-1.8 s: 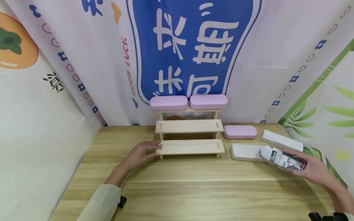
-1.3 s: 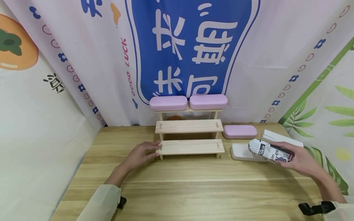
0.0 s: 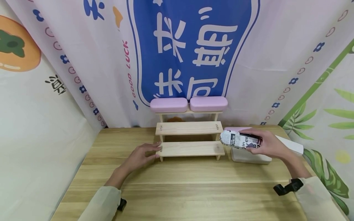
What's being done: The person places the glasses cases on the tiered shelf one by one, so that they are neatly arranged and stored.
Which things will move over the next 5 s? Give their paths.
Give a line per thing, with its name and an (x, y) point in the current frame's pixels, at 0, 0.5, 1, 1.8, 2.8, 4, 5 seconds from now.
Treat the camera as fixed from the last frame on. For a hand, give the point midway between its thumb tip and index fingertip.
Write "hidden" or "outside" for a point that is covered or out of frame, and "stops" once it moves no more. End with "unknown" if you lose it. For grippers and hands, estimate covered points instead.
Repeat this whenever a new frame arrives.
newspaper-print glasses case: (241, 140) (230, 138) (219, 135) (202, 130) (184, 126) (170, 127) (167, 125)
right hand: (238, 141) (227, 139) (218, 136) (200, 130) (182, 126) (168, 127) (165, 125)

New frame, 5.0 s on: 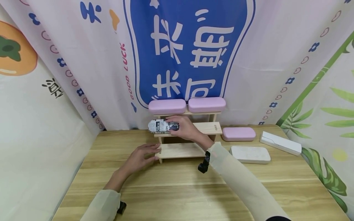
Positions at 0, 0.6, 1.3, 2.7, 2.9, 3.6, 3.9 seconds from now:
right hand: (163, 126) (164, 127) (169, 126) (193, 132) (198, 133) (216, 135) (223, 138)

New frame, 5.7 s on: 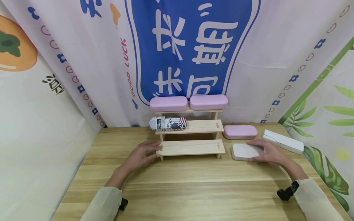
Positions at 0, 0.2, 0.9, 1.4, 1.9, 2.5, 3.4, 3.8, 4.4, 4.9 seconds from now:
white rounded glasses case: (251, 152) (251, 152) (251, 153) (251, 150) (251, 146) (247, 138) (233, 132) (227, 129) (220, 126) (214, 124)
right hand: (243, 151) (243, 152) (243, 152) (244, 149) (243, 145) (240, 138) (227, 132) (221, 129) (214, 126) (207, 124)

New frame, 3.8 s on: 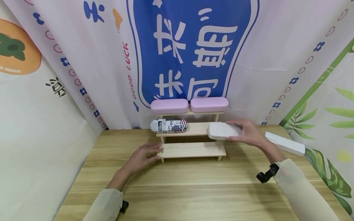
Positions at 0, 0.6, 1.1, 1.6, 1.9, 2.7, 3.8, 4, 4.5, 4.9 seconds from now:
white rounded glasses case: (227, 131) (220, 128) (215, 126) (212, 126) (212, 126) (210, 125) stops
right hand: (221, 131) (215, 128) (208, 126) (206, 126) (206, 127) (203, 127) (206, 128) (210, 128) (223, 128) (229, 129)

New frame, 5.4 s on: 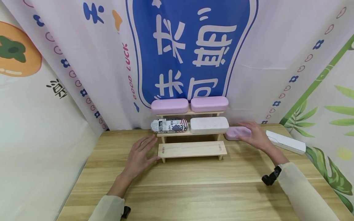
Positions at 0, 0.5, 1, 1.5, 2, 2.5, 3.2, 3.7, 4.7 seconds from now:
pink glasses case: (242, 133) (242, 133) (242, 133) (241, 133) (242, 136) (243, 136) (246, 138) (247, 142) (233, 146)
right hand: (232, 130) (233, 131) (234, 133) (234, 133) (234, 135) (237, 135) (241, 138) (241, 142) (229, 146)

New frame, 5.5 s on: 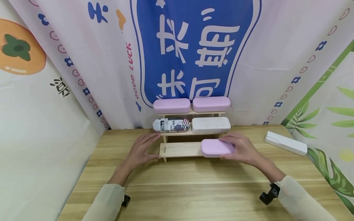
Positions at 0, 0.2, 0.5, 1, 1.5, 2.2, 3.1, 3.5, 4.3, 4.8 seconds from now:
pink glasses case: (220, 148) (216, 147) (209, 147) (198, 147) (188, 147) (178, 147) (173, 147) stops
right hand: (214, 149) (212, 148) (204, 148) (193, 148) (183, 148) (172, 148) (167, 147) (167, 147) (169, 148) (177, 148)

